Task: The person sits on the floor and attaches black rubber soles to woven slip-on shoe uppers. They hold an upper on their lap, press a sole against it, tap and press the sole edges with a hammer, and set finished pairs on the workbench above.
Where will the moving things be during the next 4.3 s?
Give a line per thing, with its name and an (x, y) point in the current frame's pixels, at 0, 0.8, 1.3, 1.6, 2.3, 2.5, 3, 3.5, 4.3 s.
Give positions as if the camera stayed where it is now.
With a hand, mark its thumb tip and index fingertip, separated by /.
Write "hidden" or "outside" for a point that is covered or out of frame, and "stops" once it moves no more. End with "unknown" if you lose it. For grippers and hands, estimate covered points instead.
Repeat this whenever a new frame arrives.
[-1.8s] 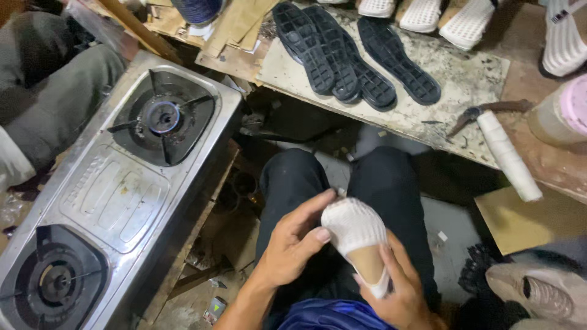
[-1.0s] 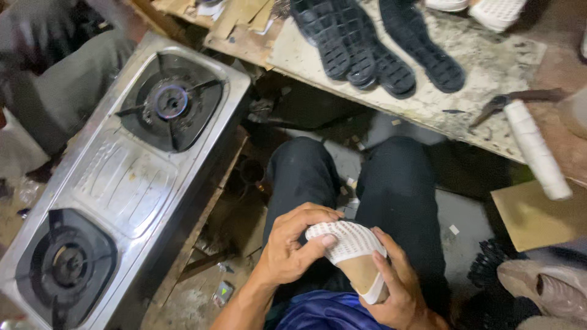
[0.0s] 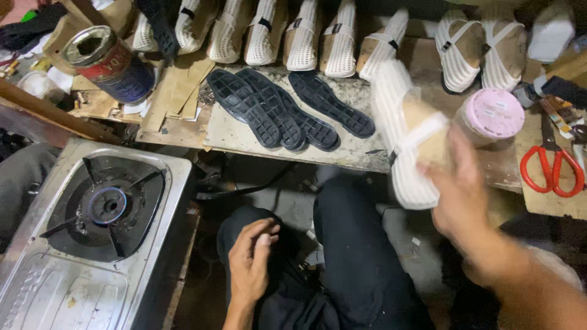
white woven shoe with black sole: (408, 136) (424, 37) stops
white woven shoe upper with strap: (382, 48) (382, 48) (383, 37) (401, 64) (226, 190) (118, 111) (53, 197) (60, 198) (350, 306)
left hand: (265, 235)/(271, 222) (281, 224)/(283, 219) (283, 223)/(283, 218) (291, 231)/(291, 222) (220, 250)/(206, 244) (123, 167)/(90, 153) (31, 210)/(20, 211) (44, 204)/(18, 208) (333, 308)/(332, 294)
right hand: (423, 169)/(448, 126) (415, 30)/outside (370, 36)/(394, 7) (424, 90)/(423, 61) (349, 263)/(344, 232) (343, 266)/(334, 242) (336, 262)/(328, 245) (334, 262)/(327, 246) (380, 168)/(374, 151)

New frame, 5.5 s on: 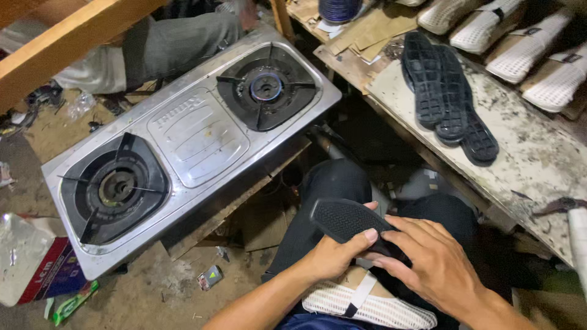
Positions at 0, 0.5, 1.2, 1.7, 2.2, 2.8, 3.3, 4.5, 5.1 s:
white woven shoe upper with strap: (367, 303) (367, 303) hidden hidden (335, 263) (345, 287) (347, 289) (326, 295) (323, 317)
black rubber sole: (358, 229) (375, 112) (170, 109) (385, 71) (508, 242) (409, 318) (395, 306) (387, 310) (371, 319)
left hand: (374, 233)/(376, 204) (353, 225)/(362, 199) (353, 221)/(365, 217) (363, 240)/(372, 230) (421, 280)/(439, 253) (353, 241)/(374, 233) (361, 244)/(378, 236) (355, 286)/(358, 274) (331, 297)/(331, 288)
right hand: (384, 260)/(387, 234) (396, 132)/(403, 125) (202, 105)/(202, 98) (380, 95)/(402, 50) (507, 249)/(513, 238) (409, 321)/(402, 308) (394, 311)/(385, 302) (363, 328)/(360, 322) outside

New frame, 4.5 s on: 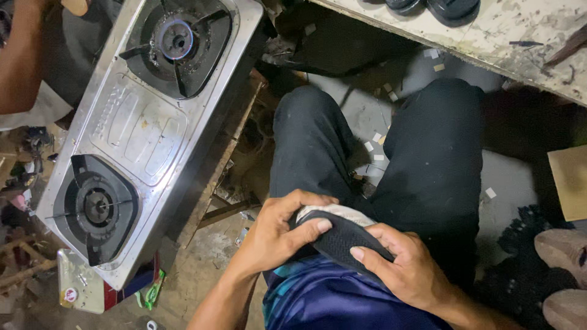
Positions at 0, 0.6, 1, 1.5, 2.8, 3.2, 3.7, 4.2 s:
white woven shoe upper with strap: (341, 218) (351, 233) (355, 237) (358, 239) (384, 160) (378, 167) (375, 201) (377, 208)
black rubber sole: (347, 242) (343, 252) (348, 258) (351, 259) (377, 194) (375, 191) (372, 226) (382, 233)
left hand: (323, 220)/(327, 205) (313, 234)/(315, 223) (335, 244)/(334, 228) (340, 249)/(342, 234) (375, 159)/(362, 153) (375, 158)/(375, 106) (378, 206)/(380, 174) (379, 226)/(380, 189)
right hand: (354, 253)/(354, 246) (373, 266)/(381, 265) (368, 266)/(379, 267) (368, 260)/(382, 267) (397, 177)/(408, 165) (396, 172)/(405, 164) (387, 217)/(398, 202) (383, 236)/(402, 221)

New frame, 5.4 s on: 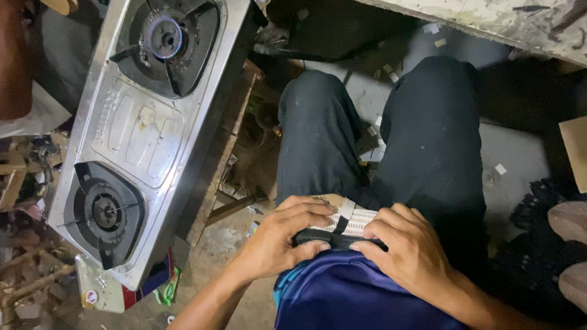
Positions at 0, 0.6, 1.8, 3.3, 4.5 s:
white woven shoe upper with strap: (343, 218) (340, 222) (347, 238) (371, 202) (357, 236)
black rubber sole: (339, 241) (335, 248) hidden (325, 178) (377, 225)
hammer with white wrapped handle: (571, 20) (571, 20) (571, 20) (571, 20) outside
left hand: (321, 250)/(326, 225) (325, 255)/(321, 239) (365, 266)/(382, 223) (357, 194)/(317, 104) (323, 154)/(343, 140)
right hand: (356, 249)/(370, 239) (359, 249)/(374, 241) (381, 256)/(388, 230) (381, 233)/(392, 191) outside

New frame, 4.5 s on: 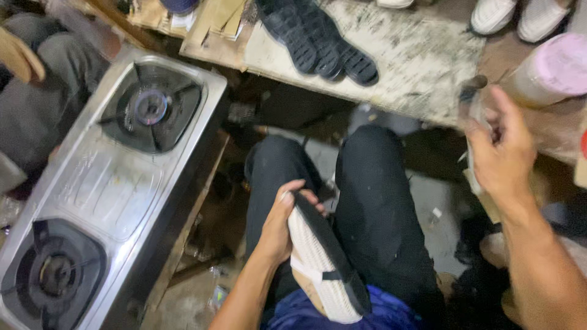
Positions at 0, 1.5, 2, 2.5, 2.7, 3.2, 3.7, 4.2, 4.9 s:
white woven shoe upper with strap: (319, 264) (331, 228) (334, 240) (327, 214) (339, 200) (367, 253) (372, 246) (376, 283) (325, 212)
black rubber sole: (335, 252) (349, 227) (353, 239) (346, 216) (351, 198) hidden hidden hidden (347, 209)
hammer with white wrapped handle: (479, 133) (406, 225) (408, 226) (399, 200) (411, 225) (456, 276) (448, 302) (461, 286) (381, 300)
left hand: (287, 195)/(302, 184) (355, 201)/(337, 180) (357, 208)/(338, 186) (352, 191)/(335, 159) (357, 221)/(347, 179) (379, 272)/(378, 233) (379, 263)/(381, 227) (379, 313)/(401, 232) (329, 229)/(354, 225)
right hand: (466, 127)/(489, 96) (373, 206)/(368, 210) (370, 213)/(379, 230) (370, 183)/(361, 190) (385, 222)/(375, 203) (407, 269)/(399, 247) (406, 284)/(403, 249) (420, 283)/(407, 256) (370, 297)/(380, 256)

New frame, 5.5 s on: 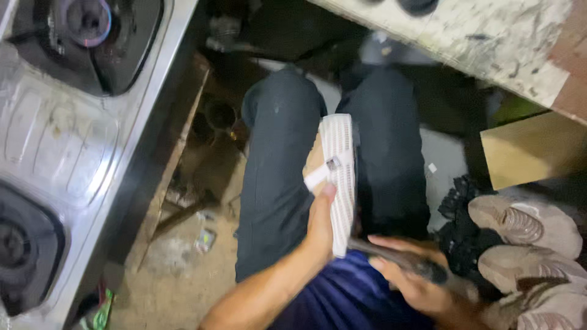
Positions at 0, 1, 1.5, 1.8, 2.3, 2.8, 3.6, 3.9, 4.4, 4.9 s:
white woven shoe upper with strap: (332, 179) (332, 191) (320, 209) (329, 212) (334, 203) (337, 195) (338, 198) (337, 190) (342, 242) (348, 284)
black rubber sole: (356, 179) (355, 195) (346, 201) (355, 209) (362, 195) (364, 192) (363, 195) (361, 183) (376, 248) (382, 291)
hammer with white wrapped handle: (413, 266) (408, 211) (404, 243) (405, 232) (420, 225) (428, 215) (417, 216) (423, 182) (430, 269) (452, 267)
left hand: (328, 186)/(350, 192) (323, 199)/(356, 225) (321, 174)/(331, 144) (341, 169)/(349, 154) (350, 166)/(356, 152) (356, 172)/(358, 153) (352, 189)/(353, 168) (351, 171)/(353, 147) (350, 276)/(354, 228) (353, 320)/(360, 273)
right hand: (374, 256)/(374, 235) (378, 196)/(371, 191) (383, 233)/(365, 224) (387, 216)/(371, 209) (399, 209)/(378, 202) (393, 204)/(382, 196) (394, 207)/(381, 202) (393, 170)/(379, 166) (410, 269)/(395, 241) (410, 274)/(400, 228)

